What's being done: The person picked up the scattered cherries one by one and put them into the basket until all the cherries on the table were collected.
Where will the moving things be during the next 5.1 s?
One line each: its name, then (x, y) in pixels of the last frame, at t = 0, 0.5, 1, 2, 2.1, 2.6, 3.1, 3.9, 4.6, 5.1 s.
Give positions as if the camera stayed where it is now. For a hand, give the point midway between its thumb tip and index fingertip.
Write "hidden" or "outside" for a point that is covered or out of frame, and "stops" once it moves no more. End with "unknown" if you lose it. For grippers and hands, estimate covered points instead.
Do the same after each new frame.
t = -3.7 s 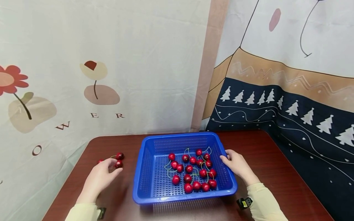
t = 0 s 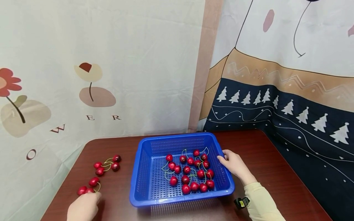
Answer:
pair of red cherries: (90, 192) (85, 193) (95, 191) (113, 174) (116, 170) (131, 154) (154, 148) (164, 147) (160, 157) (160, 161)
left hand: (91, 205) (87, 205) (84, 202) (99, 181) (100, 177) (113, 160) (138, 151) (152, 145) (153, 153) (155, 155)

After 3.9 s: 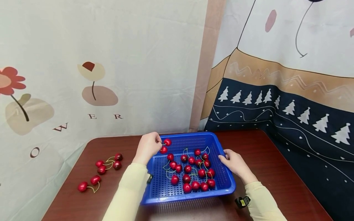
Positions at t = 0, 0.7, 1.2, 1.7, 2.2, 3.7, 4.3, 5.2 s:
pair of red cherries: (165, 146) (161, 156) (162, 160) (160, 161) (157, 160) stops
left hand: (154, 144) (154, 152) (156, 154) (156, 153) (154, 141) (102, 164) (93, 182) (92, 193)

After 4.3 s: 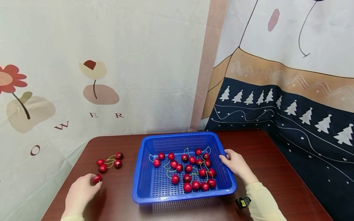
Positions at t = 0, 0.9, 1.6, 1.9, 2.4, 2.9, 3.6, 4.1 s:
pair of red cherries: (96, 180) (97, 180) (98, 180) (98, 180) (96, 179) (100, 177) (113, 161) (130, 155)
left hand: (93, 181) (93, 192) (90, 189) (91, 189) (85, 189) (86, 180) (98, 161) (117, 150)

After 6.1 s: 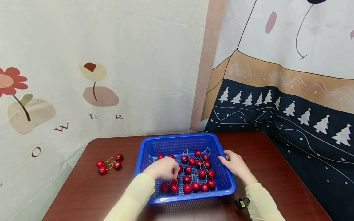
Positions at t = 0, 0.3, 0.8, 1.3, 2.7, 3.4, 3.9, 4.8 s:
left hand: (169, 179) (169, 181) (172, 178) (172, 175) (137, 147) (115, 154) (107, 158) (105, 165)

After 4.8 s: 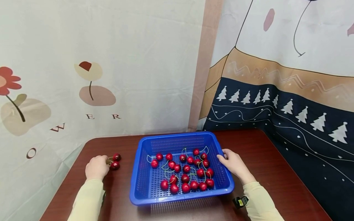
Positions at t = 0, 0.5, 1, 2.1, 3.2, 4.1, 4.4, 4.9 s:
pair of dark red cherries: (115, 161) (115, 161) (115, 162) (116, 164) (116, 142) (144, 135) (157, 136) (167, 145)
left hand: (102, 165) (102, 166) (103, 167) (102, 168) (105, 146) (133, 137) (145, 138) (156, 146)

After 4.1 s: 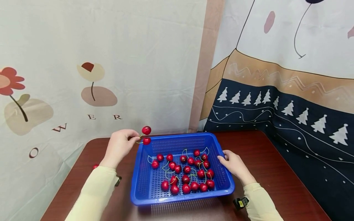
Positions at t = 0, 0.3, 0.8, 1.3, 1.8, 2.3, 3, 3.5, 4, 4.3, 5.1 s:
pair of dark red cherries: (145, 136) (158, 137) (168, 145) (165, 156) (162, 168) (159, 170) stops
left hand: (134, 138) (146, 139) (157, 147) (154, 155) (154, 164) (157, 163) (159, 148) (147, 139) (129, 134) (122, 139) (109, 160)

